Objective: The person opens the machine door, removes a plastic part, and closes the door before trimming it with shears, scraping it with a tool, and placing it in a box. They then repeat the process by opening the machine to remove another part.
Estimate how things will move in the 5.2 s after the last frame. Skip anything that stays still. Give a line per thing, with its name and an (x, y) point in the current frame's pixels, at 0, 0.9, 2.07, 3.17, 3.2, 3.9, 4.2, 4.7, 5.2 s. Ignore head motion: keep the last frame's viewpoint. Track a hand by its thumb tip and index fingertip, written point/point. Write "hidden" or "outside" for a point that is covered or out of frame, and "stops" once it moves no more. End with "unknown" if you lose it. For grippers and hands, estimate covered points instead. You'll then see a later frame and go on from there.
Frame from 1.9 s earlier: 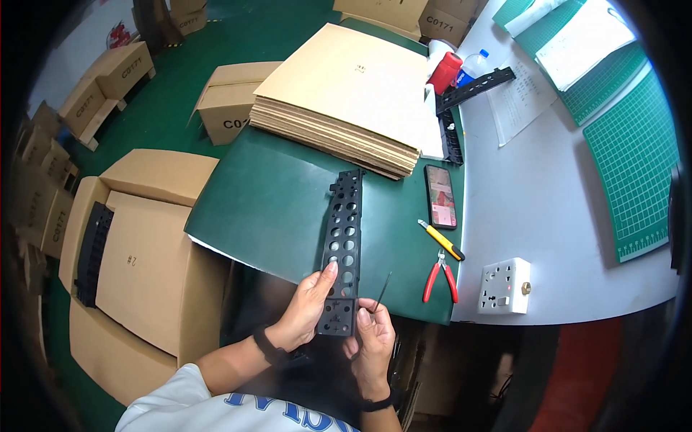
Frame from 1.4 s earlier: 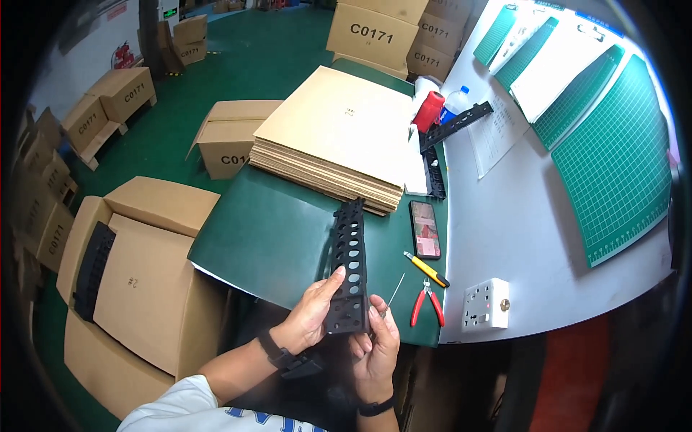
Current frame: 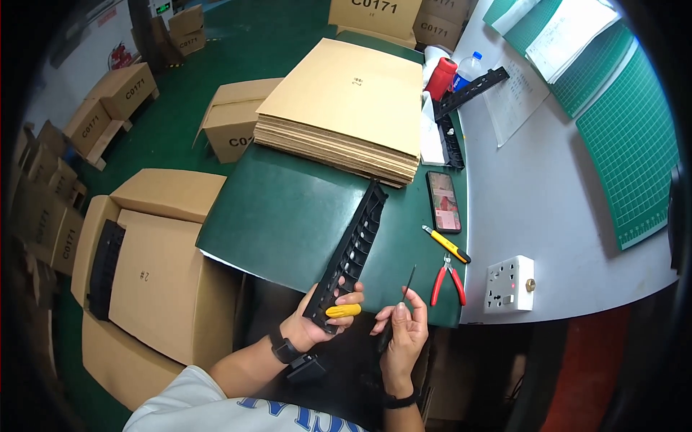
long black perforated plastic part: (349, 257) (355, 268) (359, 267) (360, 266) (362, 266) (355, 274) (352, 277) (341, 290) (346, 298)
thin dark-handled scraping tool: (398, 310) (355, 360) (349, 350) (385, 269) (384, 276) (388, 267) (390, 269) (407, 248) (409, 255)
left hand: (340, 278)/(354, 287) (333, 279)/(339, 309) (338, 279)/(349, 292) (336, 278)/(337, 308) (336, 279)/(337, 308) unknown
right hand: (402, 304)/(403, 288) (362, 364)/(350, 353) (361, 356)/(342, 343) (395, 286)/(380, 262) (393, 290)/(378, 266) (396, 277)/(384, 256) (397, 280)/(386, 261) (411, 258)/(401, 236) (413, 274)/(402, 249)

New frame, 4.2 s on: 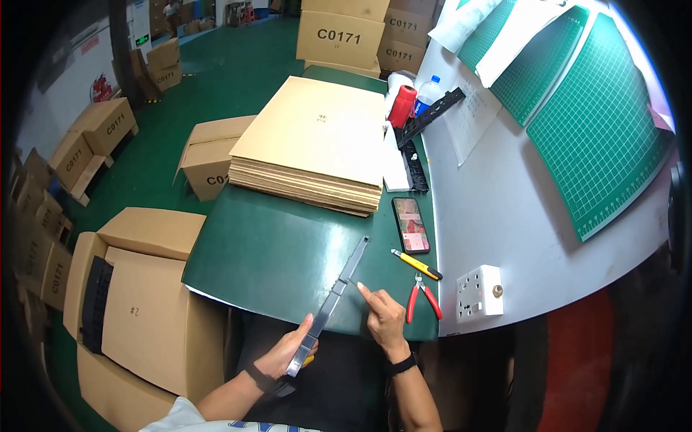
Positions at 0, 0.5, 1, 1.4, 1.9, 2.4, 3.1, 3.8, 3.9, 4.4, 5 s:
long black perforated plastic part: (330, 303) (321, 316) (327, 323) (326, 324) (363, 256) (324, 291) (339, 300) (341, 297) (342, 296) (342, 294) (336, 315)
thin dark-handled scraping tool: (365, 293) (379, 272) (379, 281) hidden hidden hidden (330, 371) (332, 366) (341, 353) (354, 329) (362, 307)
left hand: (310, 315)/(305, 347) (299, 329)/(300, 357) (305, 336)/(300, 363) (293, 327)/(292, 346) (290, 293)/(299, 303) (323, 320)/(348, 324) (318, 319)/(331, 343) (319, 316)/(329, 343) (317, 315)/(327, 343) (317, 313)/(326, 341) (310, 331)/(311, 360)
right hand: (374, 303)/(360, 285) (385, 281)/(372, 261) (389, 295)/(375, 273) (403, 279)/(397, 273) (447, 303)/(433, 313) (332, 363)/(344, 352) (349, 387)/(328, 373) (348, 378)/(326, 366) (356, 367)/(336, 352) (365, 340)/(347, 321) (371, 320)/(353, 300)

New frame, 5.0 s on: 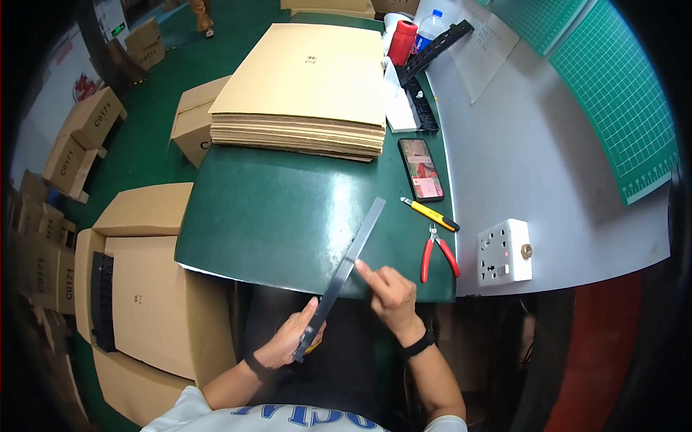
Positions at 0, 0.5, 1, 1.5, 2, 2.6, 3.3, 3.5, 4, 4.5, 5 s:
long black perforated plastic part: (341, 278) (329, 293) (325, 292) (326, 289) (336, 285) (335, 285) (332, 329) (332, 339) (333, 343) (329, 344) (321, 324)
thin dark-handled scraping tool: (367, 273) (333, 321) (377, 229) (382, 237) (390, 242) stops
left hand: (313, 298)/(316, 331) (299, 317)/(306, 346) (294, 318)/(302, 347) (296, 316)/(306, 346) (301, 313)/(319, 337) (297, 310)/(319, 326) (313, 335)/(328, 325) (313, 342)/(333, 333) (312, 343)/(334, 339) (308, 340)/(330, 341) (315, 355)/(315, 318)
right hand: (379, 282)/(357, 262) (352, 329)/(326, 313) (389, 243)/(371, 216) (379, 241)/(385, 225) (327, 309)/(337, 295) (311, 347)/(320, 324) (330, 320)/(389, 285) (349, 292)/(414, 260) (362, 277)/(392, 256) (348, 289)/(376, 265) (336, 305)/(373, 254)

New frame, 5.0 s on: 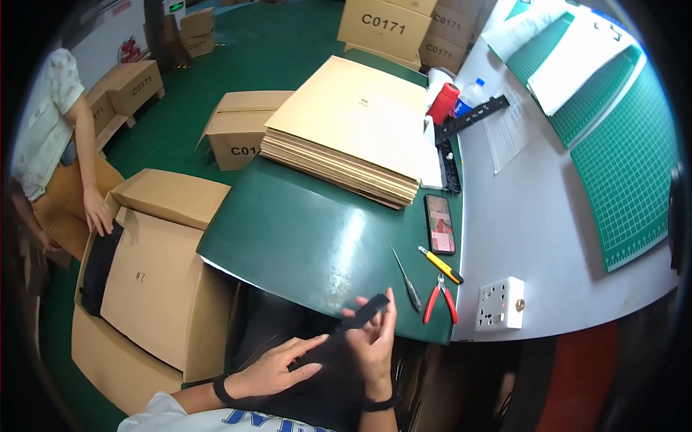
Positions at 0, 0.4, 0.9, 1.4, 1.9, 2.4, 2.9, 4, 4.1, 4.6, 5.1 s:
long black perforated plastic part: (330, 343) (313, 376) (258, 380) (189, 334) (119, 288) (119, 288) (119, 288) (113, 278) (113, 278) (112, 278) (106, 280)
left hand: (318, 370)/(323, 338) (333, 393)/(338, 358) (301, 373)/(300, 337) (198, 308)/(196, 295) (128, 304)/(124, 290) (128, 305)/(125, 294) (126, 307)/(122, 295) (120, 289)/(115, 284) (119, 288)/(115, 283) (119, 285)/(115, 280) (119, 275)/(115, 270)
right hand: (349, 328)/(387, 291) (405, 316)/(388, 303) (394, 311)/(390, 278) (346, 345)/(383, 295) (352, 317)/(365, 294) (348, 315)/(357, 295) (346, 316)/(354, 298) (337, 318)/(342, 299) stops

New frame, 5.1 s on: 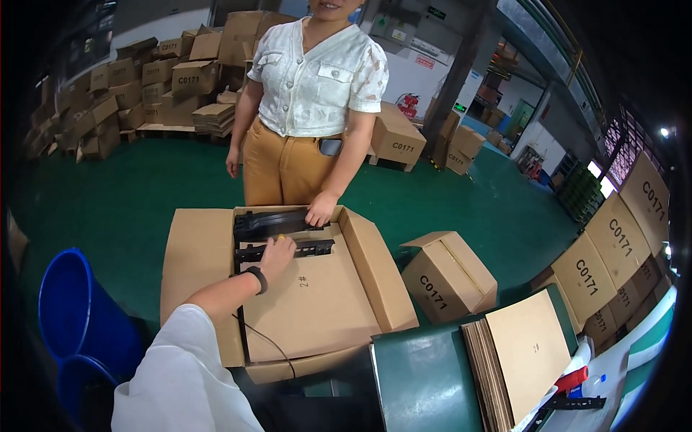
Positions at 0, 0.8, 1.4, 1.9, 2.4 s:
left hand: (287, 252)/(289, 246) (319, 414)/(331, 413) outside outside outside

